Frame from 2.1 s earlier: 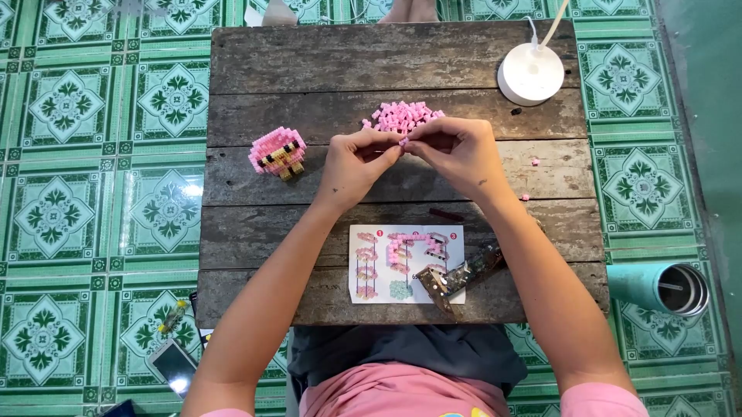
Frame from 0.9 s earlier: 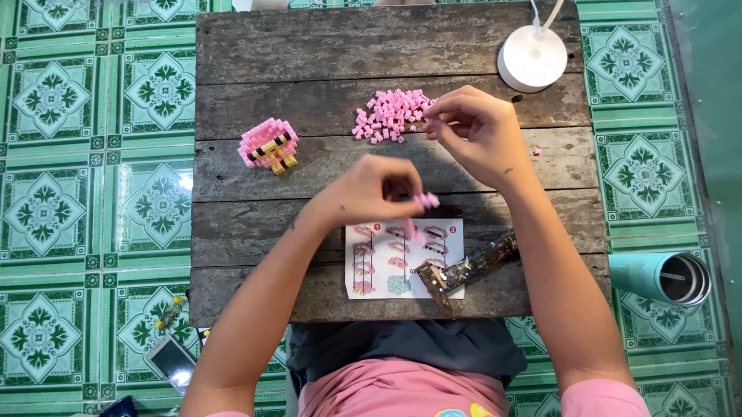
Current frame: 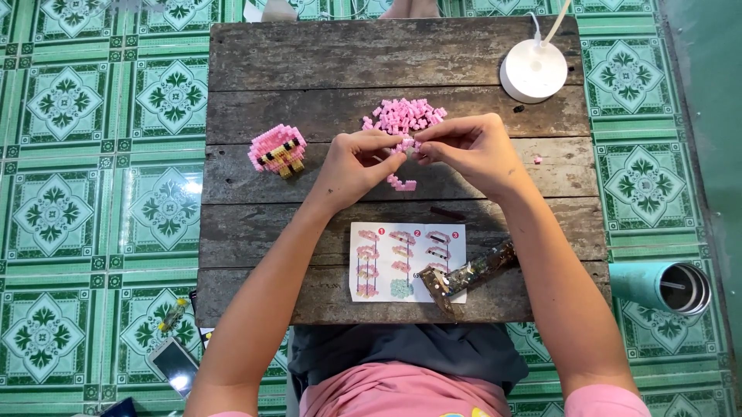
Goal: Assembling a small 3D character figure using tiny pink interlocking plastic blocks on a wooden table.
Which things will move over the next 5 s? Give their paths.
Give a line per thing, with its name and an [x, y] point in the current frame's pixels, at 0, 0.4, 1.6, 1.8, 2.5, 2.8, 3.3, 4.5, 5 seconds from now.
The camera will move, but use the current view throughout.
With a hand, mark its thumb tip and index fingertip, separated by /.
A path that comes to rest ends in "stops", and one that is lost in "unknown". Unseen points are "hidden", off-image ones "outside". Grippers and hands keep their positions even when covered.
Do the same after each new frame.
U-shaped pink block section: [402, 161] [403, 161] [396, 170] [399, 169] [408, 163] [421, 166] [410, 161] [399, 167] [399, 167]
dark brown block strip: [448, 213] [448, 213] [448, 213] [448, 213] [435, 206] [449, 179] hidden hidden hidden
left hand: [400, 159]/[404, 136] [401, 160]/[405, 138] [402, 161]/[408, 155] [405, 169]/[414, 161] [407, 179]/[411, 173] [410, 184]/[425, 171] [386, 179]/[388, 169] stops
right hand: [421, 148]/[420, 137] [420, 148]/[420, 137] [423, 164]/[419, 155] [439, 162]/[438, 163] [438, 212]/[442, 203] [451, 187]/[446, 182] [436, 169]/[437, 163] [412, 186]/[412, 181] [411, 186]/[413, 181]

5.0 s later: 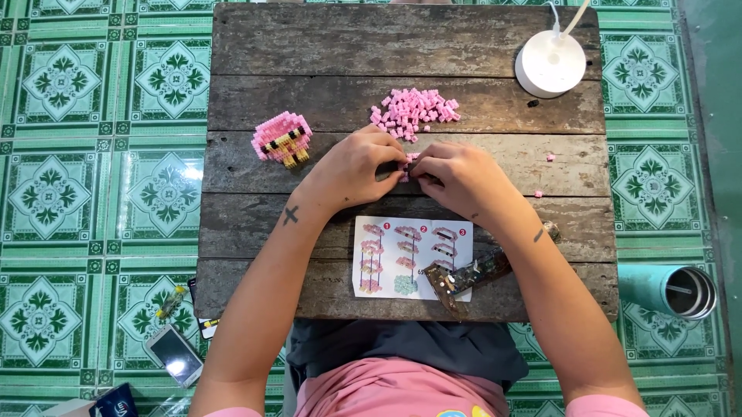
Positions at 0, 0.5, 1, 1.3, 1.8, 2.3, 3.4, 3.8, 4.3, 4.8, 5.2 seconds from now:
pink and yellow block figure: [283, 138] [283, 138] [283, 138] [283, 138] [283, 138] [283, 138] [283, 138] [290, 141] [383, 155] [427, 160] [428, 162]
U-shaped pink block section: [410, 161] [411, 160] [422, 158] [421, 158] [421, 157] [421, 158] [417, 158] [417, 158] [443, 131] [424, 144] [424, 144]
dark brown block strip: hidden hidden [424, 173] [421, 173] [421, 171] [421, 171] [417, 172] [417, 172] [443, 146] [426, 159] [424, 162]
left hand: [399, 176]/[403, 164] [399, 175]/[402, 165] [399, 176]/[400, 170] [400, 175]/[400, 170] [402, 175]/[399, 170] [407, 172]/[399, 173] [344, 123]/[357, 117] [293, 188]/[275, 113] [365, 168]/[372, 128] [397, 178]/[403, 121] [398, 173]/[404, 139]
right hand: [422, 182]/[424, 177] [426, 181]/[421, 177] [444, 169]/[443, 168] [442, 170]/[442, 171] [440, 169]/[438, 170] [446, 162]/[444, 163] [439, 189]/[441, 160] [442, 179]/[439, 156] [463, 164]/[468, 145] [452, 171]/[450, 153] [452, 172]/[448, 154]

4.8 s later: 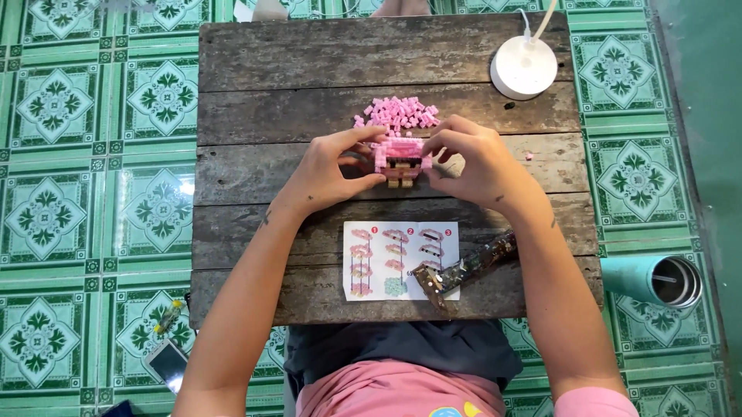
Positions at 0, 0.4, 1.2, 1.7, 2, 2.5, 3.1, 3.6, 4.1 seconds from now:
pink and yellow block figure: [400, 160] [401, 162] [404, 162] [397, 146] [387, 152] [389, 151] [392, 153] [393, 150] [391, 146]
left hand: [380, 181]/[382, 127] [380, 177]/[384, 144] [381, 170]/[383, 145] [385, 165]/[385, 135] [392, 170]/[377, 143] [395, 164]/[385, 142] [399, 164]/[393, 148] [397, 171]/[371, 147] [395, 164]/[376, 151]
right hand: [431, 172]/[427, 154] [431, 173]/[425, 155] [431, 164]/[435, 130] [424, 162]/[418, 130] [416, 168]/[408, 136] [407, 167]/[407, 136] [407, 159]/[412, 146] [414, 153]/[422, 137] [410, 154]/[425, 141]

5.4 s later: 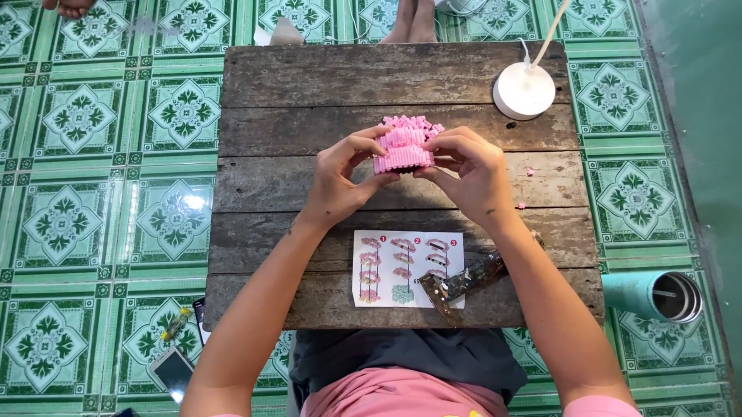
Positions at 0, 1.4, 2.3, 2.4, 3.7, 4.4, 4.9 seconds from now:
pink and yellow block figure: [402, 151] [405, 163] [405, 174] [405, 173] [403, 169] [399, 159] [398, 163]
left hand: [400, 175]/[385, 153] [398, 184]/[377, 133] [398, 195]/[396, 156] [399, 196]/[397, 157] [400, 191]/[393, 146] [400, 180]/[392, 142] [402, 186]/[391, 163]
right hand: [418, 167]/[424, 147] [412, 178]/[423, 138] [414, 189]/[412, 154] [413, 189]/[412, 154] [406, 178]/[419, 146] [424, 163]/[415, 124] [412, 181]/[407, 158]

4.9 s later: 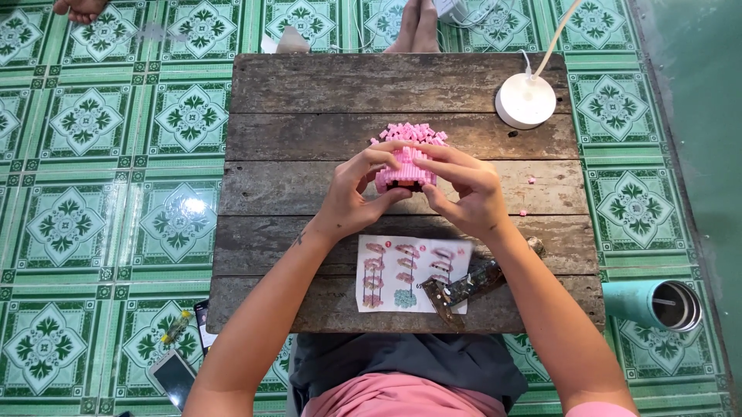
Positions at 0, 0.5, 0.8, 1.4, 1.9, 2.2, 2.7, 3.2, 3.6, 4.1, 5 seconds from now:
pink and yellow block figure: [405, 169] [413, 169] [412, 170] [364, 153] [299, 129] [310, 127] stops
paper instruction sheet: [412, 275] [412, 275] [412, 275] [412, 275] [412, 275] [412, 275] [409, 267] [406, 292] [375, 268] [390, 255] [404, 259]
small dark mottled hammer: [473, 281] [473, 281] [473, 281] [473, 281] [479, 274] [481, 272] [511, 242] [517, 240] [518, 241] [518, 242] [509, 248]
left hand: [409, 191]/[398, 169] [412, 194]/[406, 151] [408, 191]/[401, 147] [360, 146]/[353, 128] [290, 134]/[282, 112] [297, 132]/[289, 108] [438, 330]/[432, 272] [391, 339]/[397, 327] [375, 279]/[364, 266] [385, 297]/[384, 284] [390, 297]/[400, 278]
right hand: [418, 186]/[414, 164] [441, 169]/[424, 154] [442, 162]/[424, 147] [470, 210]/[458, 198] [462, 290]/[463, 244] [459, 309]/[450, 266] [479, 257]/[486, 230] [489, 257]/[493, 226] [480, 255]/[489, 225] [494, 255]/[490, 225] [487, 262]/[482, 236]

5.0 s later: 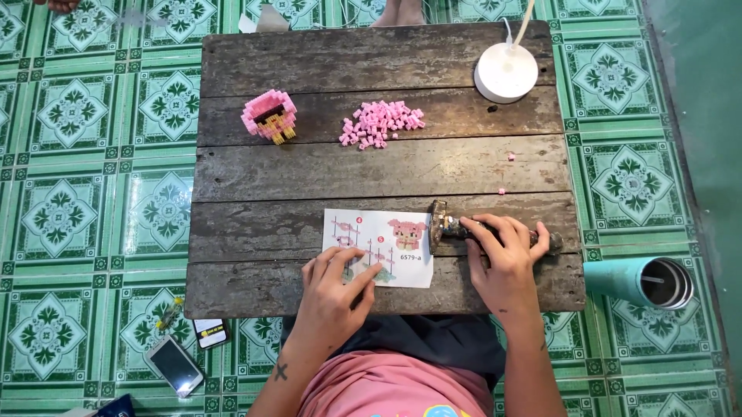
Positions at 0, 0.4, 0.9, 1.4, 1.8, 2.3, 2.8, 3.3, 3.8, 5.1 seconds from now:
tiny pink block piece: hidden hidden hidden hidden [394, 148] [398, 152] [395, 150] [389, 153] [368, 154] [368, 154]
left hand: [369, 285]/[378, 265] [365, 192]/[370, 186] [371, 144]/[377, 143] [390, 155]/[387, 156] [388, 148]/[392, 145] [393, 148]/[396, 146] [391, 147]/[394, 143] [385, 154]/[390, 144] [326, 179]/[327, 174] [307, 171]/[312, 166]
right hand: [470, 247]/[462, 220] [447, 212]/[442, 190] [400, 157]/[402, 145] [418, 159]/[416, 149] [406, 150]/[404, 147] [400, 153]/[402, 154] [401, 148]/[403, 154] [477, 167]/[481, 151] [513, 190]/[510, 174] [435, 173]/[436, 166]

